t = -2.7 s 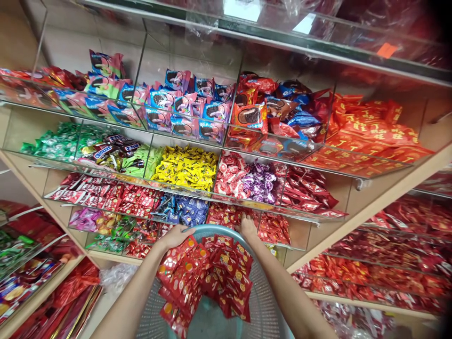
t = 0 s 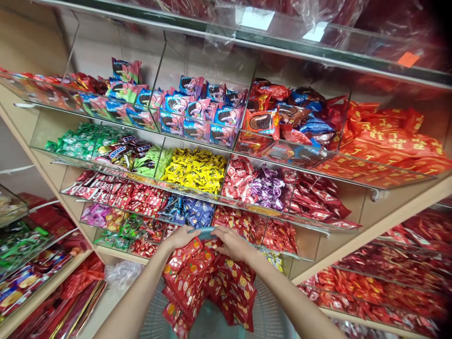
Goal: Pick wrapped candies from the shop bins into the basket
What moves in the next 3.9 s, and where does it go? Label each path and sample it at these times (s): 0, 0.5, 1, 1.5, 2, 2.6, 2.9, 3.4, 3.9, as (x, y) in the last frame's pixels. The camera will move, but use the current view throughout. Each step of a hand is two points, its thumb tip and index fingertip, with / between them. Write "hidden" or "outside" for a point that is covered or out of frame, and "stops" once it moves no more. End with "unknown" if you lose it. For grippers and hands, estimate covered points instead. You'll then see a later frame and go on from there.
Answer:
red candy packet: hidden hidden hidden (245, 223) (231, 258) (224, 259) (224, 259) (228, 259) hidden
right hand: (218, 249)/(212, 236) (246, 228)/(243, 222) (245, 228)/(244, 216) (244, 221)/(247, 209) (231, 270)/(228, 249) (222, 269)/(220, 254) (223, 270)/(223, 257) (228, 268)/(227, 255) (246, 293)/(248, 259)

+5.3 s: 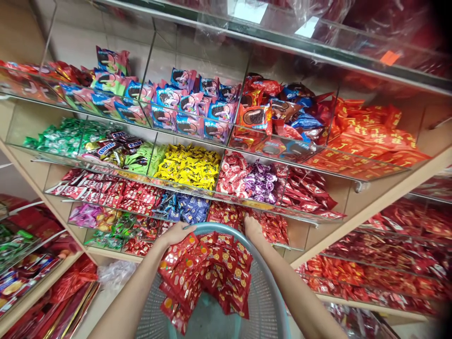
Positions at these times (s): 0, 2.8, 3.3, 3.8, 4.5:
light blue plastic basket: (212, 298) (176, 326) (99, 312) (88, 318) (115, 303)
left hand: (197, 228)/(190, 236) (136, 259)/(133, 271) (75, 241)/(76, 253) (51, 261)/(64, 266) (65, 263)/(76, 265)

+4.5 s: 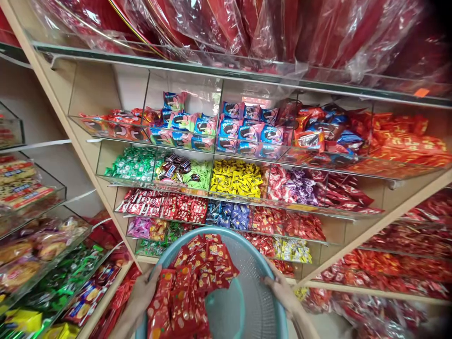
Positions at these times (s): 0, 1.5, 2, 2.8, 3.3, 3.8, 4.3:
blue candy packet: hidden hidden hidden hidden (235, 222) (230, 222) (235, 275)
right hand: (265, 278)/(260, 256) (264, 273)/(255, 248) (259, 270)/(253, 246) (255, 265)/(251, 247) (234, 223)/(234, 219) (230, 220)/(228, 222) (239, 267)/(238, 266)

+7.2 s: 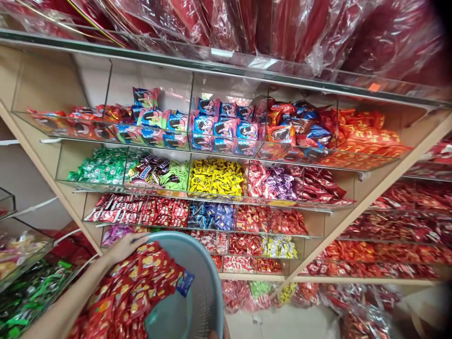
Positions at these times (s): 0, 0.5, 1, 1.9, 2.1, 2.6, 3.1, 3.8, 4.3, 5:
light blue plastic basket: hidden hidden (181, 301) (182, 309) (182, 309) (181, 312) (181, 306) (181, 298) (180, 303) (180, 308)
blue candy packet: hidden hidden (210, 284) (210, 285) (211, 285) (209, 287) (209, 295) (213, 298) stops
blue candy packet: hidden hidden hidden hidden (220, 214) (212, 274) (208, 282) stops

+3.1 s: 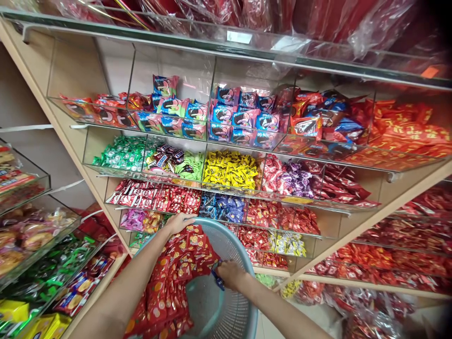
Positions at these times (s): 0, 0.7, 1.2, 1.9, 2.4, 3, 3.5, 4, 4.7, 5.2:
blue candy packet: hidden hidden hidden (218, 262) (212, 276) stops
right hand: (226, 280)/(220, 277) (228, 213)/(234, 210) unknown

